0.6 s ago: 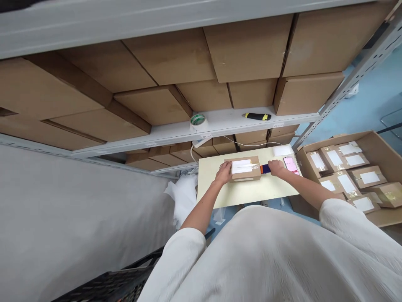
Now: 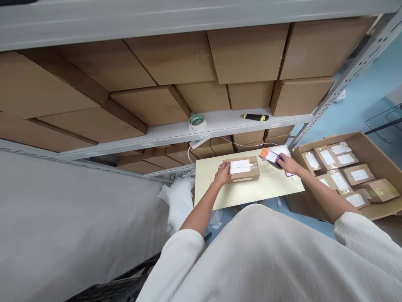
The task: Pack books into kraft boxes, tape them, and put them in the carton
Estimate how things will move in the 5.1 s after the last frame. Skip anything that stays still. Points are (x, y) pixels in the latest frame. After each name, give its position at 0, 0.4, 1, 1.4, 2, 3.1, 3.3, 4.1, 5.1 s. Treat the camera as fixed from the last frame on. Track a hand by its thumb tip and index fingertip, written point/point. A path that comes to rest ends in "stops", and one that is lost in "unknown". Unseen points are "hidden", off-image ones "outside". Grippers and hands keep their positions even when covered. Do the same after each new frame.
orange and blue tape dispenser: (272, 157) (240, 136) (225, 117) stops
left hand: (230, 175)/(231, 163) (230, 175)/(232, 164) (231, 177)/(233, 164) (230, 176)/(233, 164) (230, 176)/(233, 164) (268, 163)/(272, 159) (274, 163)/(276, 158) (275, 163)/(276, 159) (273, 152)/(275, 151)
right hand: (275, 158)/(277, 160) (247, 143)/(245, 138) (228, 120)/(229, 114) (228, 122)/(228, 116) (239, 136)/(236, 127) (282, 157)/(280, 156) (279, 151)/(277, 151) (275, 151)/(274, 152) (289, 145)/(290, 146)

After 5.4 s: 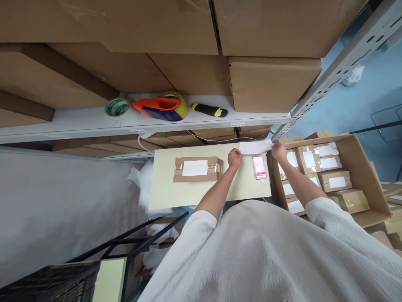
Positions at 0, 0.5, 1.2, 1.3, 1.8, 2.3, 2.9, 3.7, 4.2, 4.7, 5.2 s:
white shipping label: (254, 148) (248, 146) (231, 155) (227, 157) (199, 167) (190, 174) (195, 171) stops
left hand: (240, 155)/(241, 153) (233, 152)/(234, 151) (224, 157)/(223, 158) (220, 158)/(219, 160) (185, 167)/(182, 161) (179, 169)/(178, 165) (185, 174)/(184, 169) (186, 174)/(185, 170) (186, 174)/(187, 169) (184, 176)/(189, 172) (188, 181)/(193, 169)
right hand: (274, 147)/(273, 148) (275, 146)/(275, 146) (240, 163)/(241, 155) (236, 162)/(237, 155) (209, 167)/(213, 167) (197, 180)/(203, 175) (205, 169)/(209, 163) (208, 168)/(208, 164) (210, 168)/(208, 164) (207, 170)/(207, 165) (200, 180)/(207, 165)

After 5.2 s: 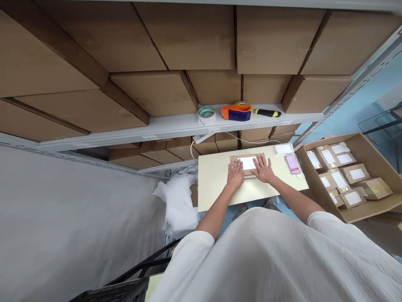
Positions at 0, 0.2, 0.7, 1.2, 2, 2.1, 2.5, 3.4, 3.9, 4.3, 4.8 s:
small kraft box: (248, 165) (249, 166) (250, 169) (283, 166) (360, 182) (364, 182) (358, 177) (324, 154) (318, 152) (316, 148) (319, 150)
white shipping label: (248, 163) (249, 163) (251, 166) (286, 165) (366, 181) (370, 181) (363, 174) (326, 153) (319, 150) stops
left hand: (243, 171)/(244, 161) (243, 172)/(240, 162) (243, 174)/(238, 166) (271, 172)/(268, 161) (341, 182)/(343, 171) (344, 181)/(347, 171) (340, 174)/(344, 170) (315, 163)/(311, 155) (312, 164)/(314, 161) (310, 161)/(311, 156) (314, 162)/(316, 158)
right hand: (251, 170)/(253, 159) (255, 169)/(259, 158) (264, 173)/(266, 163) (297, 176)/(299, 166) (370, 200)/(378, 193) (373, 199)/(381, 194) (365, 193)/(373, 191) (329, 162)/(334, 157) (319, 157)/(323, 156) (314, 153)/(316, 152) (326, 169)/(324, 169)

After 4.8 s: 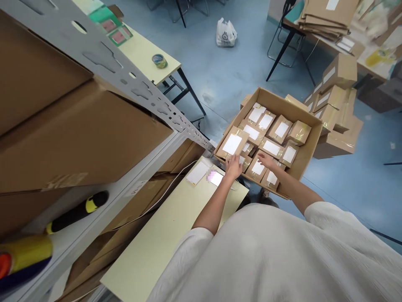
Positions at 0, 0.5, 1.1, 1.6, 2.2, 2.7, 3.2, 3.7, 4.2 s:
left hand: (239, 164)/(240, 155) (258, 176)/(257, 167) (248, 220)/(241, 208) outside outside outside outside outside outside
right hand: (256, 156)/(256, 155) (272, 167)/(272, 165) (256, 200)/(253, 196) (195, 288)/(192, 280) outside outside outside outside unknown

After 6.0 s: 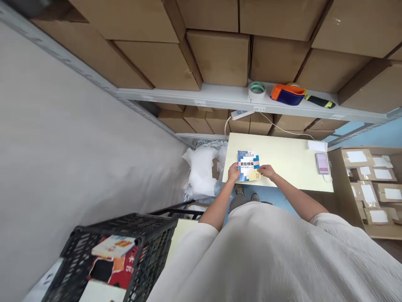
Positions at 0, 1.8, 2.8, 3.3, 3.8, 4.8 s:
blue, white and yellow book: (249, 166) (245, 154) (246, 148) (234, 145) (236, 148) (243, 150)
left hand: (241, 170)/(241, 163) (240, 169)/(240, 160) (247, 156)/(246, 155) unknown
right hand: (256, 170)/(260, 172) (250, 161)/(252, 162) (250, 157)/(252, 154) (234, 160)/(231, 158) (248, 161)/(247, 157) (248, 161)/(252, 161)

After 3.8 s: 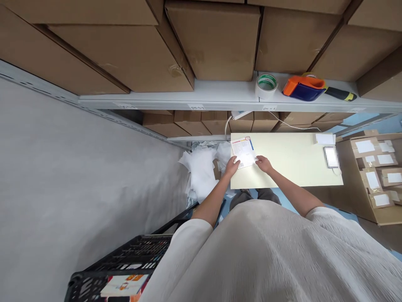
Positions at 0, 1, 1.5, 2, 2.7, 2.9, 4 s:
right hand: (256, 163)/(255, 158) (256, 163)/(260, 163) (251, 159)/(252, 160) (254, 164)/(250, 164) (252, 170)/(248, 163) (251, 169)/(247, 162) (272, 175)/(267, 171)

